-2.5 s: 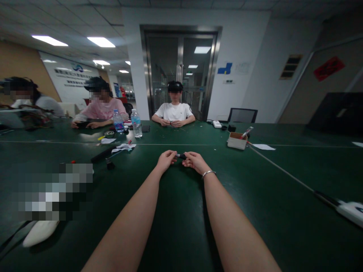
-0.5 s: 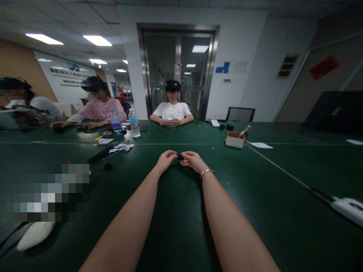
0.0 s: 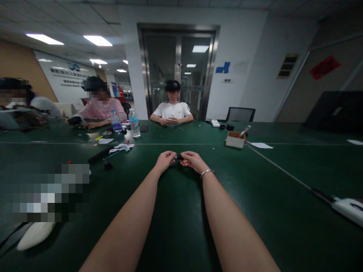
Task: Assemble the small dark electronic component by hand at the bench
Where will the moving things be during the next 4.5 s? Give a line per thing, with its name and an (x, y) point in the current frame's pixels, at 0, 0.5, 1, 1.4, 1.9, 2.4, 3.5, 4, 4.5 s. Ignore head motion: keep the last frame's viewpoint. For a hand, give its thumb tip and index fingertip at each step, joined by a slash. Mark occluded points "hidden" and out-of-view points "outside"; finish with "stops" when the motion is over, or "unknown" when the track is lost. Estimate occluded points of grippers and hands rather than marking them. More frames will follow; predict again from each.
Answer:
right hand: (181, 155)/(181, 155) (181, 154)/(181, 155) (180, 156)/(180, 155) (179, 158)/(180, 155) (179, 159)/(179, 155) (178, 161)/(177, 156) stops

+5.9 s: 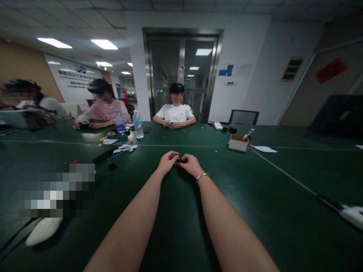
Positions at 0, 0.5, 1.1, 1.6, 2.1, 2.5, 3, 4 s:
small black electronic component: (179, 161) (179, 160) (179, 160) (178, 160) (179, 161) (179, 161) (179, 162) (221, 144)
right hand: (179, 163)/(181, 162) (179, 163)/(181, 162) (179, 163)/(181, 162) (179, 164)/(181, 162) (179, 164)/(181, 162) (179, 164)/(181, 162) (178, 165)/(182, 163) (213, 145)/(216, 143)

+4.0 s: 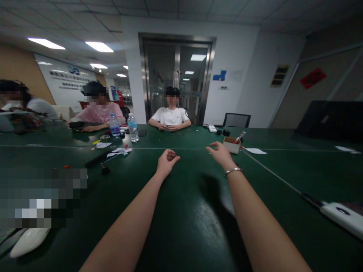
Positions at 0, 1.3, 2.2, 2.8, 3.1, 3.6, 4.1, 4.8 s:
small black electronic component: (213, 147) (239, 165) (247, 169) stops
small black electronic component: (105, 170) (101, 168) (171, 162) (174, 162) (173, 162) (174, 160) stops
left hand: (179, 157)/(175, 154) (123, 163)/(115, 161) (175, 163)/(178, 160) (172, 159)/(172, 159) (172, 158)/(172, 162) (171, 154)/(169, 165) (171, 155)/(170, 164) (174, 160)/(172, 159)
right hand: (206, 148)/(209, 146) (235, 163)/(237, 162) (188, 162)/(187, 158) (176, 163)/(174, 162) (175, 165)/(174, 161) (175, 165)/(175, 158) (176, 157)/(176, 166) (178, 154)/(179, 166)

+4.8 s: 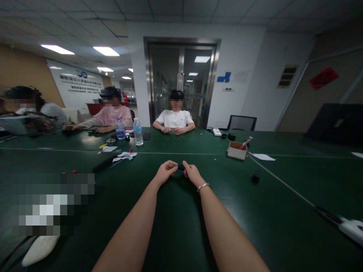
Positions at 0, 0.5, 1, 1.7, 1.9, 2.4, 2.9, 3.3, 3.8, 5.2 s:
left hand: (178, 167)/(177, 165) (174, 161)/(174, 165) (176, 164)/(172, 164) (174, 162)/(175, 164) (175, 163)/(175, 164) (177, 168)/(176, 164) stops
right hand: (183, 160)/(184, 173) (182, 160)/(183, 171) (180, 161)/(182, 172) (180, 162)/(181, 172) (180, 162)/(182, 172) (181, 161)/(182, 171) (180, 164)/(182, 168) (180, 167)/(181, 161) stops

